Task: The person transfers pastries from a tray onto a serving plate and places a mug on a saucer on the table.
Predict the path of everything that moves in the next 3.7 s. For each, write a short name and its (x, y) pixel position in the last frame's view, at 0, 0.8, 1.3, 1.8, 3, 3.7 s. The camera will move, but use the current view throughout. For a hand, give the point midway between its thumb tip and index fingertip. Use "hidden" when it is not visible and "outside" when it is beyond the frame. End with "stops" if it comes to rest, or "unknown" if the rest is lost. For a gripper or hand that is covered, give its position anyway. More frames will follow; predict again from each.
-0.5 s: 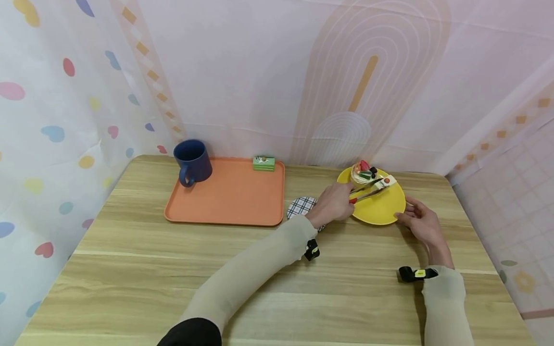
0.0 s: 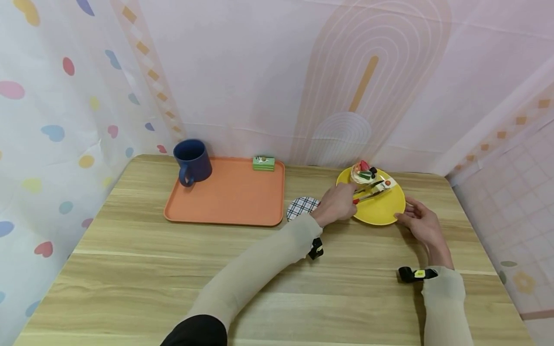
red-handled metal tongs: (356, 198) (358, 199) (359, 199) (360, 200) (355, 206) (340, 202)
left hand: (341, 198) (342, 199) (345, 200) (347, 199) (342, 207) (332, 204)

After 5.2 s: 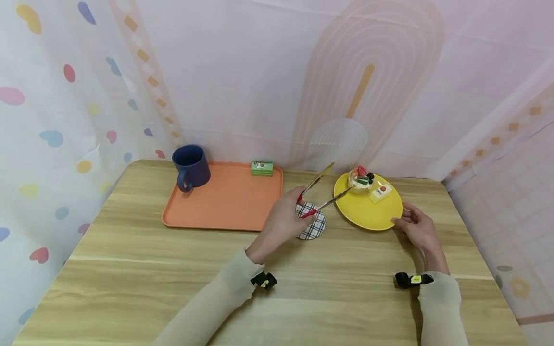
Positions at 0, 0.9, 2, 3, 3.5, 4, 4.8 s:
red-handled metal tongs: (306, 204) (287, 201) (263, 197) (249, 193) stops
left hand: (299, 202) (280, 203) (256, 194) (240, 192) (236, 193) stops

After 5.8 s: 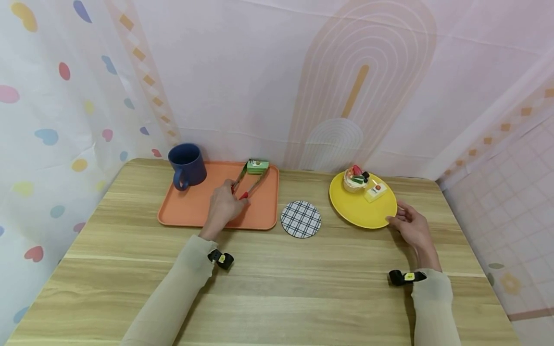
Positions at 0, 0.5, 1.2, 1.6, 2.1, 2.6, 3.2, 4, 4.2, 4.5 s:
red-handled metal tongs: (241, 190) (240, 191) (242, 194) (245, 194) (247, 196) (253, 196) (261, 198) (275, 200) (279, 199) (286, 200)
green layered cake slice: (258, 166) (260, 167) (263, 169) (266, 169) (270, 170) (276, 171) (286, 173) (302, 175) (306, 176) (314, 176)
left hand: (231, 192) (232, 193) (233, 196) (236, 197) (238, 198) (244, 199) (252, 200) (266, 203) (269, 205) (275, 201)

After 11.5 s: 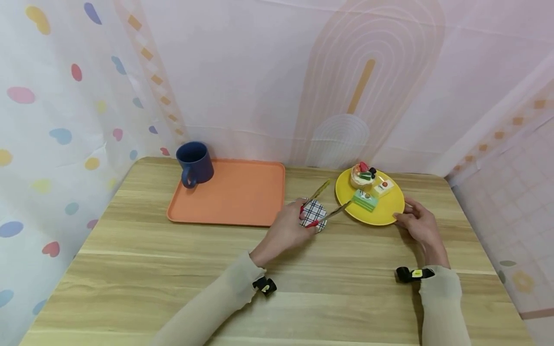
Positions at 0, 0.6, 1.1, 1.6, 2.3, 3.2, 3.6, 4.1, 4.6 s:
red-handled metal tongs: (312, 212) (295, 211) (279, 208) (266, 206) (250, 206) (227, 209) (216, 213) (208, 219) (200, 224)
left hand: (300, 214) (286, 213) (268, 215) (257, 209) (241, 206) (219, 208) (208, 212) (200, 217) (194, 222)

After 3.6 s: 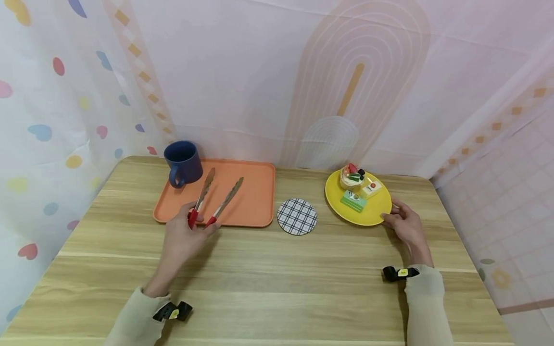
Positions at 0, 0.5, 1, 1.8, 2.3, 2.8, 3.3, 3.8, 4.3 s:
red-handled metal tongs: (204, 213) (196, 220) (188, 224) (185, 233) (187, 239) stops
left hand: (196, 212) (188, 218) (182, 223) (177, 237) (179, 245) (181, 243) (171, 228) (164, 212) (161, 197)

